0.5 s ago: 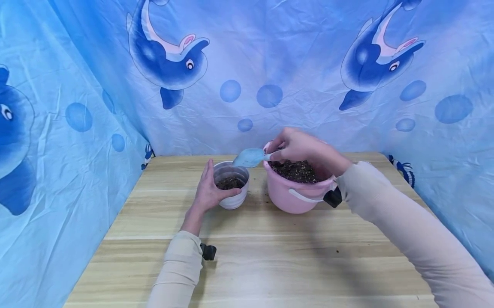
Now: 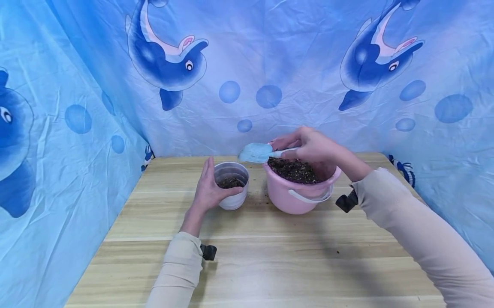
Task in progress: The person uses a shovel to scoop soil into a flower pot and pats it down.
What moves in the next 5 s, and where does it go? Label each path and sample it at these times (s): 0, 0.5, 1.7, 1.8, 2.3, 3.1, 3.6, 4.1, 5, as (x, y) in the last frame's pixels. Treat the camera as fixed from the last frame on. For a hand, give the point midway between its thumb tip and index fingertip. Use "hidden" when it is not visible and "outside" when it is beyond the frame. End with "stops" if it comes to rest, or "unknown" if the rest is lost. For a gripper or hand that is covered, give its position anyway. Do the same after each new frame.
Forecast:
small light blue shovel: (268, 154) (286, 150) (317, 157) (318, 156) (321, 155) (320, 154) (317, 153) (313, 155) (311, 158)
left hand: (221, 171) (231, 168) (260, 162) (262, 162) (268, 158) (272, 159) unknown
right hand: (274, 153) (295, 152) (327, 159) (328, 159) (332, 157) (328, 156) (323, 156) (320, 157) (323, 162)

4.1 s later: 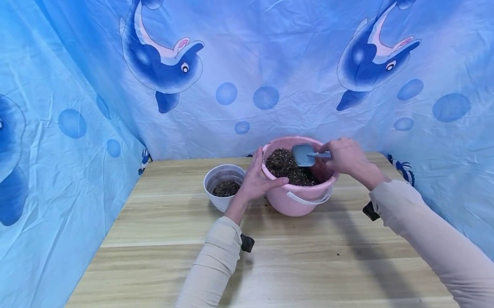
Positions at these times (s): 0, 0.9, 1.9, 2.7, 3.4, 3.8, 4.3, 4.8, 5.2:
small light blue shovel: (311, 156) (309, 160) (304, 171) (303, 175) (300, 174) (300, 174) (300, 173) (303, 170) (307, 169)
right hand: (318, 158) (321, 163) (312, 172) (308, 174) (303, 172) (302, 174) (303, 172) (308, 170) (313, 170)

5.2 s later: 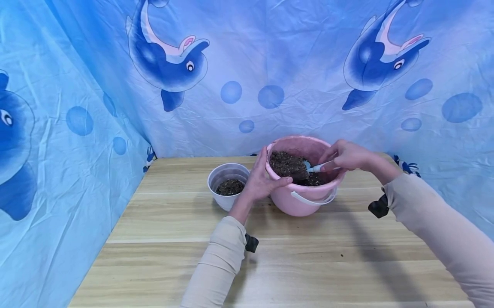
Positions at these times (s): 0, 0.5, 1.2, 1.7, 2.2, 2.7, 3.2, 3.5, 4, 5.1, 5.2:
small light blue shovel: (312, 169) (318, 167) (325, 163) (324, 161) (320, 157) (317, 157) (310, 156) (307, 156) (299, 155) (282, 157) (279, 157)
right hand: (318, 170) (326, 168) (335, 164) (333, 163) (330, 160) (326, 159) (320, 158) (315, 158) (307, 158) (289, 159) (286, 159)

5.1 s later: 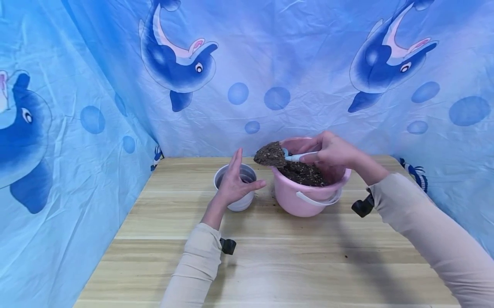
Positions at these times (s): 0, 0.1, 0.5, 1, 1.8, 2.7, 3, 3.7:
small light blue shovel: (288, 157) (286, 157) (279, 159) (271, 161) (259, 164) (252, 166) (249, 168) (249, 172)
right hand: (295, 159) (292, 159) (285, 161) (276, 164) (266, 165) (255, 165) (251, 168) (249, 172)

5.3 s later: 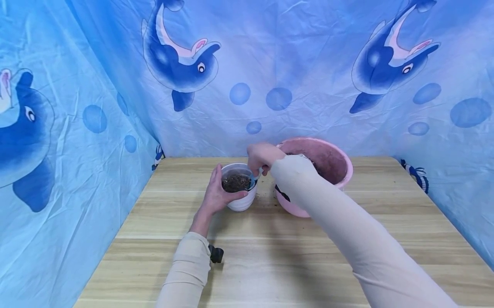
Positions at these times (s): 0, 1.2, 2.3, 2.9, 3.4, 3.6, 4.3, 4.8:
small light blue shovel: (254, 179) (269, 161) (313, 151) (328, 156) (333, 159) (333, 161) (333, 164) (331, 166)
right hand: (250, 171) (276, 158) (324, 152) (338, 157) (342, 161) (342, 162) (337, 165) (337, 162)

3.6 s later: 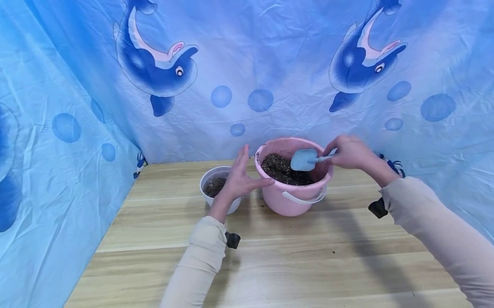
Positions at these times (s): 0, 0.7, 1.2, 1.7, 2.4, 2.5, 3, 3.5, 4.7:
small light blue shovel: (313, 160) (314, 163) (312, 165) (308, 165) (305, 167) (305, 167) (300, 175) (298, 175) (294, 172)
right hand: (322, 161) (317, 164) (317, 161) (312, 163) (311, 167) (312, 167) (307, 172) (303, 174) (296, 172)

